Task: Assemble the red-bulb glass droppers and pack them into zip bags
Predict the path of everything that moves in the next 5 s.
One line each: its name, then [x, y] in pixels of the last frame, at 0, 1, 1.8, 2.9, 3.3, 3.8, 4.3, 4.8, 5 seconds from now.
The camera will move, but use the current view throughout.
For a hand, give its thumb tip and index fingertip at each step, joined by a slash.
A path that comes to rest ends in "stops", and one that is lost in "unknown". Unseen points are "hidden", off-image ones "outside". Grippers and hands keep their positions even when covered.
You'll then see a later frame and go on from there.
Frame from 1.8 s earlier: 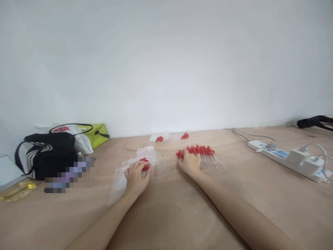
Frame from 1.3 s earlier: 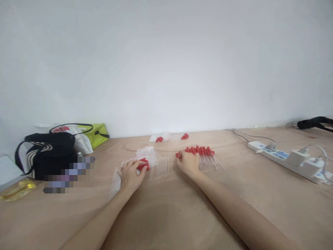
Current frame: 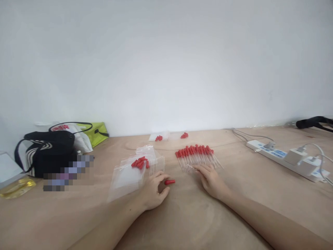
red rubber bulb: [170, 182] [171, 182] [169, 182] [177, 155] hidden hidden hidden hidden hidden
clear glass dropper tube: [195, 168] [183, 182] [180, 183] [179, 164] hidden hidden hidden hidden hidden
red rubber bulb: hidden hidden hidden hidden hidden [139, 160] [171, 183] [169, 180] [171, 180]
clear glass dropper tube: hidden hidden hidden hidden hidden [163, 166] [192, 171] [187, 177] [183, 180]
left hand: [167, 188]/[172, 181] [174, 182]/[177, 185] [171, 182]/[175, 184] [167, 184]/[169, 184] [138, 160]/[136, 160] [143, 158]/[141, 160] [168, 182]/[167, 183] [171, 182]/[170, 183] [171, 183]/[175, 180]
right hand: [199, 172]/[192, 169] [187, 182]/[179, 183] [182, 184]/[180, 187] [175, 162]/[175, 163] [165, 164]/[166, 160] [166, 163]/[165, 163] [195, 175]/[190, 175] [191, 178]/[185, 179] [187, 180]/[182, 182]

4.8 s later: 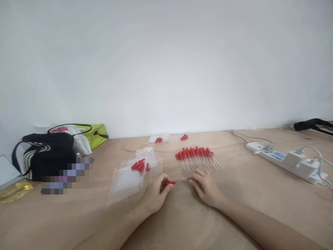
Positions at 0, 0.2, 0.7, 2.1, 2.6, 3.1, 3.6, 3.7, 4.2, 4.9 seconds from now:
red rubber bulb: [170, 183] [172, 183] [172, 186] [175, 154] [174, 156] stops
clear glass dropper tube: [188, 179] [184, 182] [183, 186] [180, 163] [175, 165] hidden hidden hidden [176, 167] [176, 167]
red rubber bulb: [148, 167] [148, 167] [148, 167] [148, 167] [148, 167] [148, 166] [149, 163] [157, 167] [170, 184] [170, 181]
clear glass dropper tube: hidden hidden hidden hidden hidden hidden [161, 164] [166, 160] [191, 173] [183, 182]
left hand: [172, 185]/[171, 186] [172, 185]/[176, 183] [175, 187]/[177, 191] [172, 188]/[173, 187] [173, 192]/[170, 195] [149, 167]/[145, 169] [148, 166]/[147, 168] [154, 170]/[153, 170] [173, 187]/[172, 181] [171, 182]/[170, 185]
right hand: [192, 180]/[186, 182] [188, 183]/[183, 185] [186, 186]/[178, 186] [180, 163]/[180, 160] [175, 163]/[176, 162] [162, 164]/[165, 166] [161, 161]/[164, 164] [167, 161]/[169, 163] [195, 174]/[188, 175] [187, 184]/[184, 186]

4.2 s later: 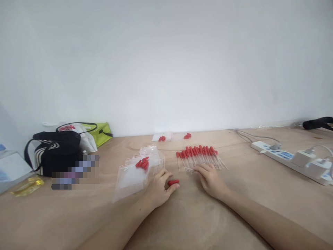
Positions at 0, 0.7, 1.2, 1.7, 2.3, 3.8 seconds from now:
clear glass dropper tube: [195, 171] [186, 179] [184, 181] [188, 186] [186, 187] hidden
left hand: [177, 184]/[175, 179] [174, 180]/[174, 182] [176, 179]/[178, 183] [181, 188]/[182, 192] [178, 188]/[181, 191] [144, 155]/[142, 158]
right hand: [198, 173]/[192, 173] [191, 182]/[188, 184] [187, 184]/[185, 188] [193, 185]/[189, 187] [187, 186]/[185, 192] [166, 161]/[169, 164]

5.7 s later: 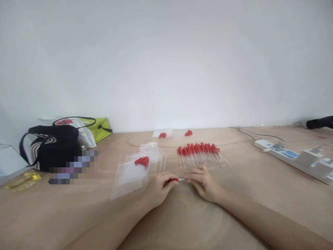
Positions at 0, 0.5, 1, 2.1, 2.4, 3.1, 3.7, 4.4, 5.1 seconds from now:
red rubber bulb: hidden hidden hidden hidden hidden [164, 160] [174, 174] [175, 178] [176, 184]
clear glass dropper tube: hidden hidden hidden hidden [165, 164] [179, 158] [189, 172] [187, 179] [187, 184]
clear zip bag: [129, 180] [129, 180] [129, 180] [135, 179] [142, 180] [140, 183] stops
left hand: [176, 181]/[178, 183] [177, 186]/[178, 188] [178, 185]/[179, 186] [145, 162]/[147, 161] [151, 164]/[152, 161] [165, 161]/[167, 161] [175, 176]/[173, 171] [178, 179]/[180, 184] [181, 186]/[182, 189]
right hand: [189, 180]/[181, 180] [188, 184]/[185, 189] [184, 184]/[182, 188] [176, 159]/[177, 161] [166, 160]/[169, 162] [182, 164]/[182, 164] [193, 174]/[190, 177] [191, 180]/[186, 182] [189, 183]/[185, 188]

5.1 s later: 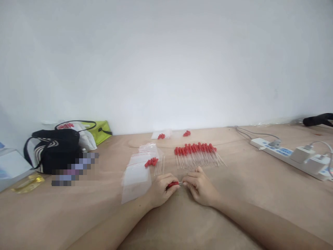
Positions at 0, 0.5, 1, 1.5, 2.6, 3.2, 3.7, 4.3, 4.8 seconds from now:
red rubber bulb: [174, 183] [172, 171] [185, 146] hidden hidden hidden hidden hidden hidden
clear glass dropper tube: [184, 183] [184, 174] [189, 154] hidden hidden hidden hidden hidden hidden
red rubber bulb: hidden hidden hidden [149, 164] [174, 182] [177, 176] [177, 179] [178, 183] [176, 179]
clear glass dropper tube: hidden hidden hidden hidden [197, 165] [189, 175] [188, 178] [188, 182] [185, 180]
left hand: [179, 185]/[180, 188] [170, 173]/[174, 167] [148, 161]/[148, 159] [154, 163]/[151, 164] [175, 183]/[176, 176] [177, 177]/[179, 178] [180, 180]/[182, 184] [182, 183]/[182, 188] [179, 179]/[181, 183]
right hand: [186, 182]/[183, 186] [188, 177]/[186, 179] [188, 153]/[187, 152] [171, 160]/[172, 161] [201, 169]/[196, 165] [194, 177]/[187, 177] [192, 178]/[185, 178] [193, 181]/[188, 186] [187, 180]/[183, 184]

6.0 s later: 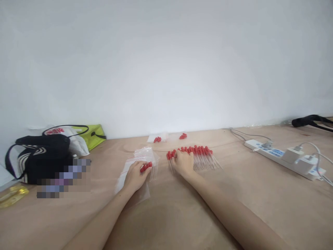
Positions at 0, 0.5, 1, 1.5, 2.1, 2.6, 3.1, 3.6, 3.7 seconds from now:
red rubber bulb: hidden [146, 167] [151, 162] [175, 190] [172, 182] [172, 182] [172, 186] [172, 192] [173, 191]
clear glass dropper tube: hidden [156, 169] [158, 166] [195, 168] [184, 181] [183, 183] [182, 185] [183, 190] [182, 191]
left hand: [149, 167]/[148, 165] [150, 165]/[148, 167] [148, 165]/[148, 165] [171, 192]/[173, 185] [173, 183]/[174, 185] [174, 183]/[177, 189] [175, 188]/[177, 193] [176, 193]/[178, 198] [176, 194]/[178, 198]
right hand: [174, 158]/[175, 159] [156, 165]/[160, 166] [161, 167]/[161, 168] [199, 172]/[194, 170] [190, 183]/[185, 185] [185, 185]/[183, 188] [186, 185]/[182, 188] [186, 189]/[185, 197] [185, 189]/[184, 196]

